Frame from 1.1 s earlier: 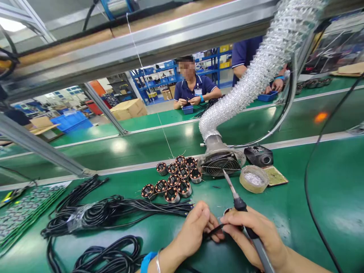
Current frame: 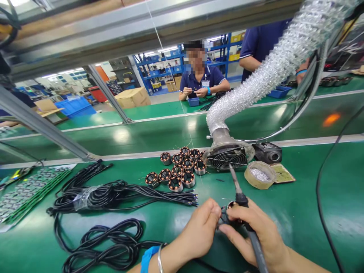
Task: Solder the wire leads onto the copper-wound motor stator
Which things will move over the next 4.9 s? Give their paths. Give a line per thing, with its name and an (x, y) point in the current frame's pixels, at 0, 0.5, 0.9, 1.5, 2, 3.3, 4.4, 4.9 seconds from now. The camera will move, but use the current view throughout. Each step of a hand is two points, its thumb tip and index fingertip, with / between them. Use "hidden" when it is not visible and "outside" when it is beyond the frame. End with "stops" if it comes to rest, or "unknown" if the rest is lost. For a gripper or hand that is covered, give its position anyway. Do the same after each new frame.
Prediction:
soldering iron: (248, 220) (242, 221) (248, 215) (265, 214) (274, 212) (264, 225) (265, 225) (265, 219)
single black cable: (114, 243) (117, 241) (118, 239) (125, 232) (128, 229) (129, 226) stops
left hand: (223, 206)/(219, 221) (224, 214)/(226, 222) (224, 211)/(219, 220) (219, 195)/(215, 202) stops
right hand: (227, 221)/(225, 216) (230, 215)/(221, 209) (232, 209)/(225, 202) (252, 207)/(241, 188) (254, 205)/(245, 199) (251, 215)/(237, 208) (252, 214)/(239, 208) (252, 211)/(240, 200)

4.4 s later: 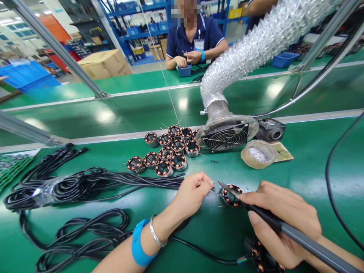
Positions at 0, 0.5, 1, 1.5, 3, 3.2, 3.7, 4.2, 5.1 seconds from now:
soldering iron: (274, 221) (275, 215) (259, 202) (245, 202) (246, 210) (245, 213) (246, 203) (280, 219) (285, 232)
single black cable: (97, 235) (97, 235) (95, 234) (100, 228) (90, 240) (89, 241) (91, 240) (91, 242) (96, 237)
left hand: (214, 182)/(210, 189) (215, 182)/(210, 190) (218, 191)/(213, 202) (210, 192)/(210, 200) (216, 193)/(211, 205) (222, 196)/(214, 205) (213, 195)/(209, 200) (214, 196)/(210, 201) (214, 197)/(210, 203)
right hand: (255, 206)/(241, 201) (255, 202)/(243, 192) (239, 187)/(229, 185) (228, 193)/(221, 192) (230, 200)/(220, 198) (229, 202)/(219, 203) (227, 195)/(222, 192) (254, 206)/(242, 190) (261, 223)/(250, 217)

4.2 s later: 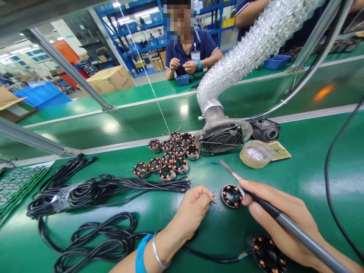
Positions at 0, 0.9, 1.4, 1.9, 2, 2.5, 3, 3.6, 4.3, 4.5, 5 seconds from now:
soldering iron: (272, 211) (277, 223) (280, 232) (282, 231) (282, 229) (245, 216) (245, 217) (249, 216) (251, 207) (244, 206) (255, 212)
single black cable: (105, 238) (109, 235) (110, 234) (111, 233) (110, 233) (111, 234) (111, 236) (110, 237) (108, 238) (109, 235) (111, 234)
left hand: (214, 195)/(211, 201) (215, 197)/(211, 202) (216, 196)/(212, 203) (216, 196)/(212, 203) (216, 196)/(212, 203) (215, 196)/(214, 211) (218, 200)/(216, 216) (215, 195)/(215, 212) (221, 196)/(214, 204) (219, 194)/(212, 204) (216, 191)/(210, 204)
right hand: (250, 202)/(237, 187) (257, 217)/(246, 212) (264, 226)/(249, 219) (266, 225)/(251, 215) (266, 220)/(252, 208) (230, 200)/(219, 204) (226, 200)/(217, 199) (229, 205)/(221, 199) (229, 206)/(223, 194) (228, 199)/(221, 193) (238, 199)/(229, 193)

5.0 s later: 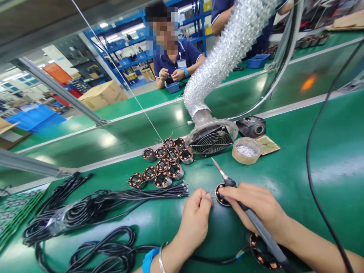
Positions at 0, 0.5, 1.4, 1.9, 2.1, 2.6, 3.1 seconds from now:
soldering iron: (246, 208) (279, 210) (273, 237) (280, 231) (284, 206) (265, 208) (237, 206)
right hand: (230, 197)/(220, 192) (257, 206)/(247, 201) (256, 228)/(241, 223) (260, 220)/(246, 215) (261, 192)/(254, 182) (243, 189)/(235, 186) (225, 195)/(215, 197)

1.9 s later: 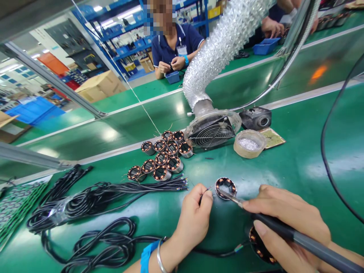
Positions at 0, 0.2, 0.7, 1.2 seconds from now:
soldering iron: (283, 230) (290, 204) (267, 204) (237, 201)
left hand: (209, 190)/(207, 204) (208, 190)/(207, 204) (210, 190)/(208, 205) (210, 193)/(205, 196)
right hand: (261, 217)/(247, 212) (264, 187)/(257, 177) (244, 184)/(236, 180) (224, 190)/(214, 191)

